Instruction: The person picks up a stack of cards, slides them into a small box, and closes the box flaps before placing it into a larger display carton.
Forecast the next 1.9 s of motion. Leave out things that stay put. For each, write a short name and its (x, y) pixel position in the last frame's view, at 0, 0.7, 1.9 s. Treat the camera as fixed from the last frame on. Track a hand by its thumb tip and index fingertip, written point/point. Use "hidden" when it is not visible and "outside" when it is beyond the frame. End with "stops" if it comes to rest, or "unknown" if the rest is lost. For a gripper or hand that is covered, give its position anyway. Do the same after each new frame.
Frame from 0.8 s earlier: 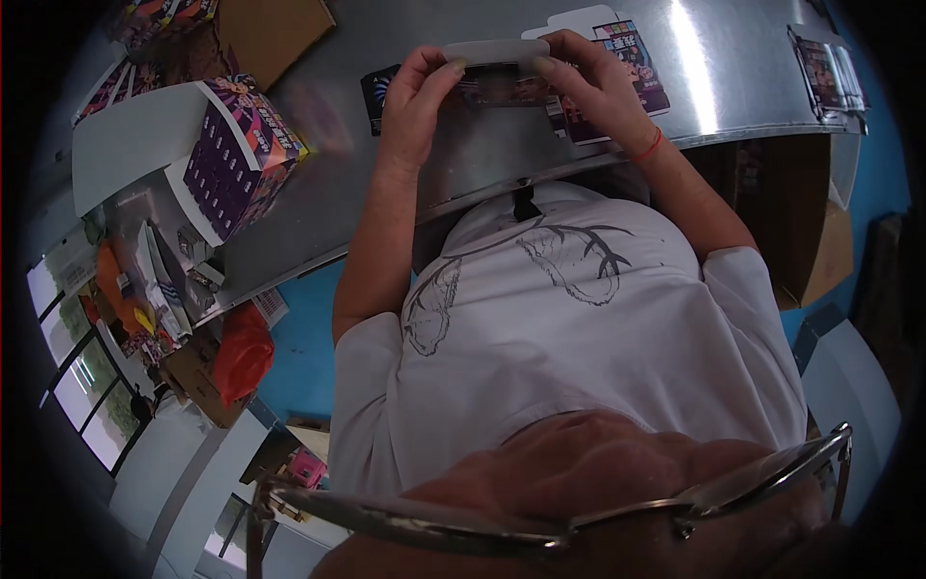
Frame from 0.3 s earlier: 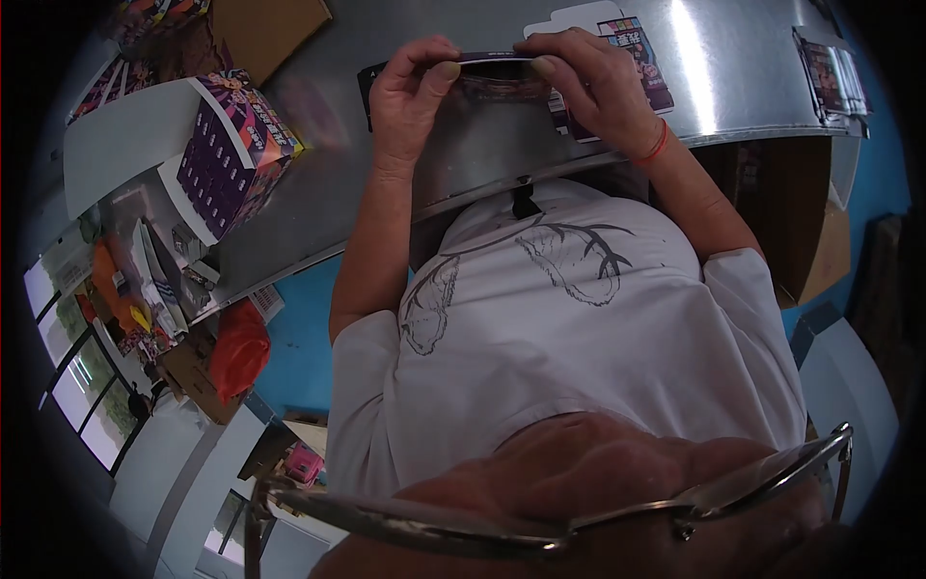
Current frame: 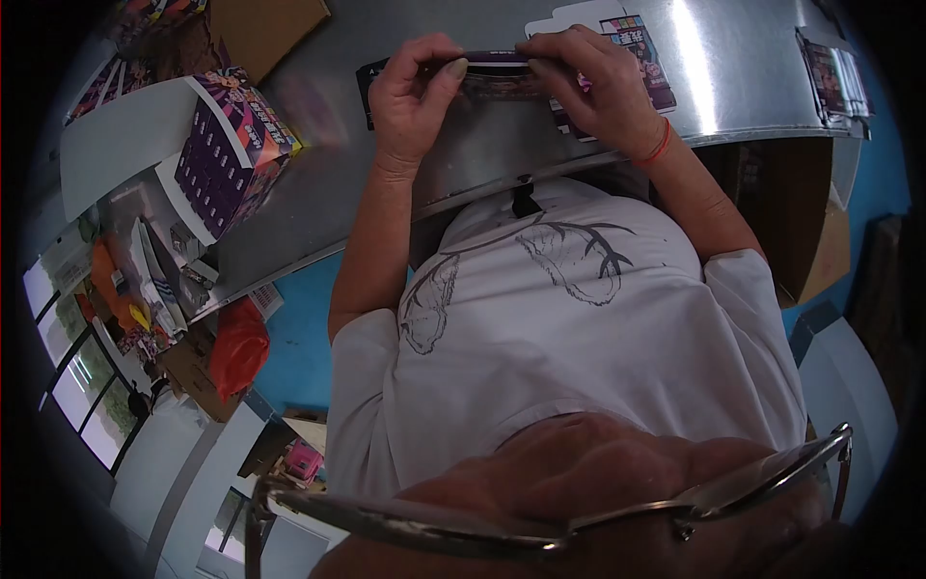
left hand: (460, 65)/(453, 48) (496, 80)/(497, 47) (184, 163)/(178, 151)
right hand: (537, 69)/(528, 48) (532, 72)/(514, 42) (554, 70)/(546, 63)

